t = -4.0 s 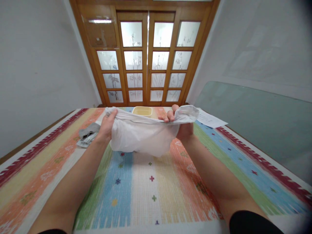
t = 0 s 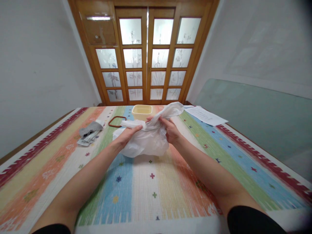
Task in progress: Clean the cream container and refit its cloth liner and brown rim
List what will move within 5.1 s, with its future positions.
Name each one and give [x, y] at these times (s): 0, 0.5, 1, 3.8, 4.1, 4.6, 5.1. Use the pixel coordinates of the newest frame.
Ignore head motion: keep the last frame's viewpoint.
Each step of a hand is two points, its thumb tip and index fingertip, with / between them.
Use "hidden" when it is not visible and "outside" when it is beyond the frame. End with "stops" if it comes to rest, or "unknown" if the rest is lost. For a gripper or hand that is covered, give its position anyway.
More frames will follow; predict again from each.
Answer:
white plastic liner bag: [145, 137] [143, 141] [144, 145] [142, 146] [142, 144] [144, 142] [139, 141]
right hand: [159, 117]/[155, 122] [153, 123]/[156, 131] [148, 127]/[148, 131] [141, 137]/[143, 128] [145, 134]/[145, 132] [149, 129]/[149, 125] [143, 137]/[144, 138]

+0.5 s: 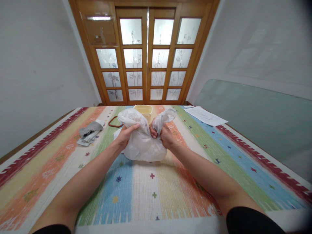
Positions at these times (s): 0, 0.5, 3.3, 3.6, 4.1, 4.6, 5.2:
right hand: [153, 123]/[156, 131] [149, 127]/[148, 131] [142, 137]/[143, 128] [146, 134]/[146, 132] [150, 129]/[149, 125] [144, 137]/[144, 138] [146, 133]/[144, 118]

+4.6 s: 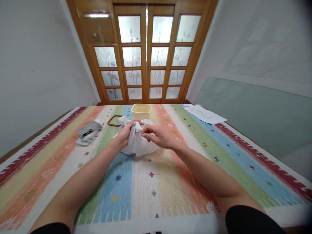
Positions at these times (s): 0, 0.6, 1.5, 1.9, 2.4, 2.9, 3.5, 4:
white plastic liner bag: [138, 140] [141, 142] [141, 142] [142, 142] [145, 143] [148, 141] stops
left hand: [136, 119]/[138, 123] [142, 136]/[141, 128] [138, 128]/[138, 128] [139, 128]/[139, 127] [146, 142]/[148, 137] [145, 131]/[145, 135] [144, 129]/[140, 126] [143, 130]/[143, 125]
right hand: [142, 136]/[144, 137] [145, 132]/[143, 117] [143, 131]/[145, 131] [142, 131]/[143, 131] [146, 125]/[143, 127] [155, 116]/[155, 121] [156, 118]/[155, 118] [149, 124]/[148, 125]

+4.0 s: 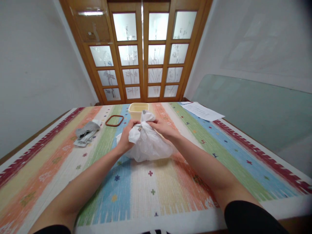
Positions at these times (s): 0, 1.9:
white plastic liner bag: [146, 142] [143, 134]
left hand: [140, 130]/[140, 124] [125, 115]/[128, 124]
right hand: [146, 123]/[146, 124] [156, 111]/[151, 116]

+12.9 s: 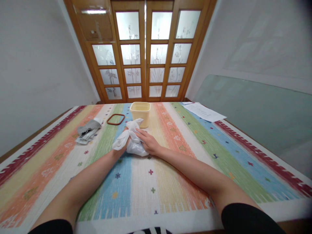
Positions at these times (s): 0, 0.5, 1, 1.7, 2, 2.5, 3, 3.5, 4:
white plastic liner bag: [135, 141] [136, 140] [139, 139] [133, 134] [135, 133] [139, 129] [134, 127] [135, 129] [136, 131]
right hand: [141, 141]/[133, 133] [143, 139]/[135, 135] [143, 135]/[139, 134] [136, 145]/[134, 139] [138, 142]/[136, 136] [141, 137]/[140, 127] [141, 136]/[141, 125] [138, 141]/[135, 130] [140, 136]/[138, 133]

